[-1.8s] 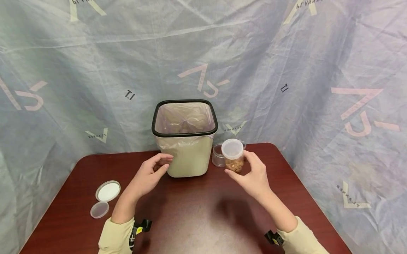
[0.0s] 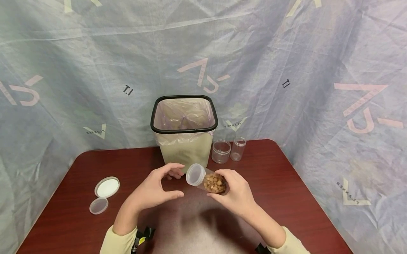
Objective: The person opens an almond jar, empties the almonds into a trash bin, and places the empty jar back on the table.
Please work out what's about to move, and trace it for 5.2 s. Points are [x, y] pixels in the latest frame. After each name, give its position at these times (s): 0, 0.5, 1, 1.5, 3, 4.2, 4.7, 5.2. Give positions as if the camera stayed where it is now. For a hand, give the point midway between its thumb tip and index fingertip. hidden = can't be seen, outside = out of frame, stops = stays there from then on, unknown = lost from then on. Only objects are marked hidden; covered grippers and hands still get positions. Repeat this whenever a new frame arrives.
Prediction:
clear plastic almond jar: [208, 180] [202, 185] [198, 189] [199, 187] [196, 181] stops
small translucent jar lid: [195, 174] [188, 181] [184, 185] [183, 184] [176, 181] stops
left hand: [185, 181] [188, 184] [188, 187] [187, 187] [177, 179] [176, 183] [176, 179] [177, 178]
right hand: [212, 185] [207, 190] [203, 192] [204, 189] [205, 181] stops

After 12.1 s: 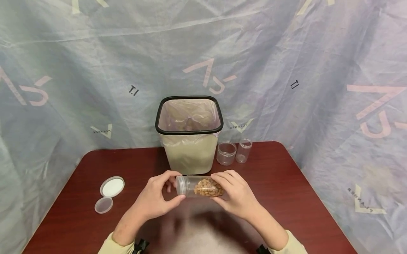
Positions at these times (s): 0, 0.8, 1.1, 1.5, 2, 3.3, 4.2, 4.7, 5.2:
clear plastic almond jar: [201, 186] [204, 188] [206, 188] [208, 188] [210, 188] [212, 190] [212, 193] [214, 193] [216, 192]
small translucent jar lid: [180, 186] [165, 185] [154, 186] [135, 190] [107, 194] [85, 193] [92, 197] stops
left hand: [183, 188] [167, 185] [159, 186] [140, 192] [111, 193] [88, 192] [94, 197] [95, 198] [89, 189]
right hand: [211, 187] [214, 188] [215, 189] [218, 189] [220, 189] [221, 191] [221, 193] stops

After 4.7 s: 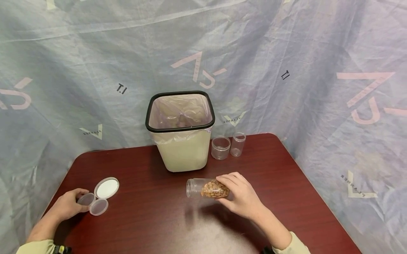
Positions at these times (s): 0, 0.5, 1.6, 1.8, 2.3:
left hand: [89, 200] [82, 191] [127, 127] [136, 118] [149, 108]

